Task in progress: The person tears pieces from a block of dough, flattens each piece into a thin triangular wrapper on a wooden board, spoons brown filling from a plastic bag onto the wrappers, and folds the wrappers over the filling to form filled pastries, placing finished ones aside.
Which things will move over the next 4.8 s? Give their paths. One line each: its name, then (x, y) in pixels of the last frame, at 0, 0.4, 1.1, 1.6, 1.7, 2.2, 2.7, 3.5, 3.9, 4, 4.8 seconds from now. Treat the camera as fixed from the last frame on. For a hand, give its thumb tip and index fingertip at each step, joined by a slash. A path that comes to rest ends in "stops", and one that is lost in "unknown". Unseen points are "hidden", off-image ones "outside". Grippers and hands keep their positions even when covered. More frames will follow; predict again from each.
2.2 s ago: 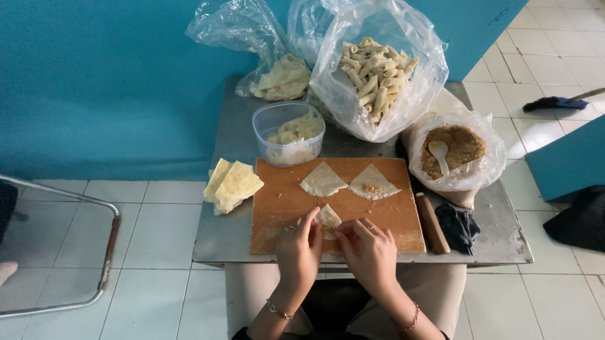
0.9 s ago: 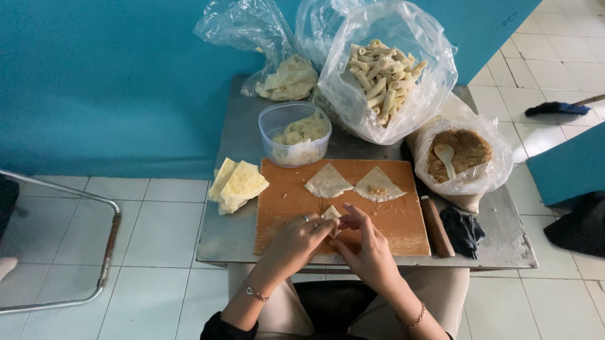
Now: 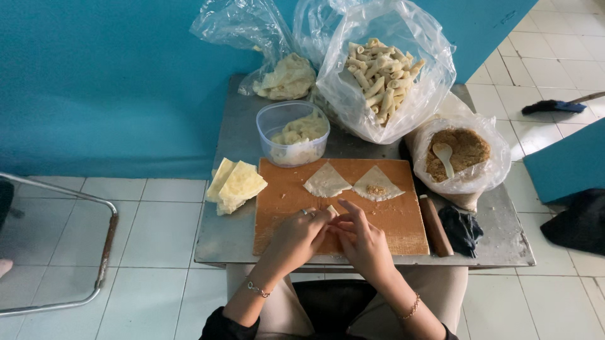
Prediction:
triangular dough wrapper: (332, 214) (330, 213) (330, 216) (328, 215) (329, 213) (332, 213) (331, 211) (328, 206) (328, 203) (327, 201) (382, 44)
left hand: (324, 227)/(331, 215) (321, 224)/(324, 220) (316, 233)/(322, 226) (323, 225)/(318, 221) (322, 220)/(318, 219) (316, 226)/(316, 222) (322, 223)/(326, 213) (318, 214)/(319, 207) (308, 212)/(318, 195) (308, 203)/(311, 189) (308, 182)/(304, 178)
right hand: (336, 232)/(342, 200) (330, 227)/(332, 219) (334, 234)/(332, 225) (334, 223)/(334, 217) (335, 223)/(333, 217) (335, 228)/(332, 218) (336, 225)/(332, 217) (337, 221)/(328, 211) (332, 213)/(327, 199) (332, 212)/(328, 200) (403, 90)/(412, 81)

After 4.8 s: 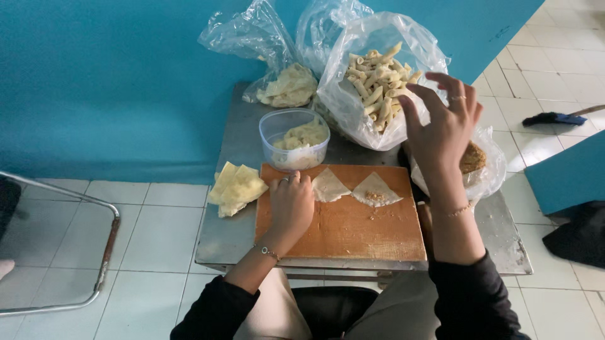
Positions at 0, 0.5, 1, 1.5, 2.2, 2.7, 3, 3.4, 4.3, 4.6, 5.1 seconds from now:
triangular dough wrapper: (329, 187) (339, 188) (324, 221) (320, 225) (317, 226) stops
white plastic spoon: (441, 166) (441, 166) (445, 165) (447, 162) (434, 188) (339, 220) (338, 223) (338, 223) (372, 206) (395, 192) (388, 195)
left hand: (309, 188)/(304, 184) (330, 178)/(325, 174) (307, 223)/(301, 218) (304, 224)/(301, 215) (296, 228)/(294, 221) (293, 240)/(307, 223) (299, 246)/(319, 227) (303, 247)/(320, 229) (303, 243)/(308, 226) (310, 239)/(311, 226) (305, 240)/(306, 226)
right hand: (401, 100)/(410, 91) (442, 197)/(442, 176) (451, 171)/(457, 166) (459, 162)/(460, 159) (470, 195)/(468, 189) (365, 220)/(361, 214) (365, 226)/(360, 218) (365, 227)/(360, 221) (402, 214)/(399, 209) (427, 205)/(425, 198) (421, 212)/(416, 204)

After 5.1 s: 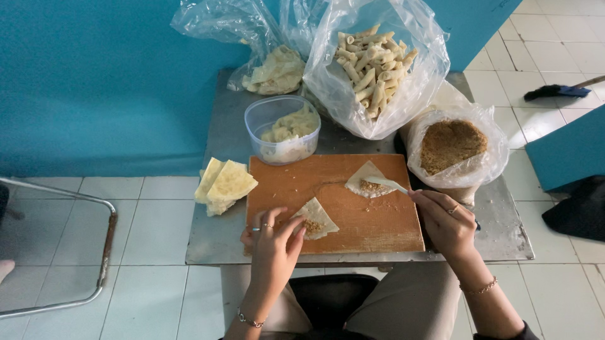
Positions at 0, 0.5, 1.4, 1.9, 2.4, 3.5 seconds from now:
triangular dough wrapper: (315, 221) (314, 220) (318, 218) (318, 211) stops
white plastic spoon: (386, 183) (459, 158) (447, 152) stops
left hand: (302, 232)/(302, 217) (291, 231)/(280, 223) (302, 223)/(297, 224) (315, 222)/(313, 216) (304, 237)/(322, 211) (307, 224)/(328, 218)
right hand: (420, 198)/(415, 191) (493, 176)/(490, 171) (333, 231)/(345, 226) (328, 228)/(328, 217) (319, 242)/(321, 222) (324, 222)/(325, 214)

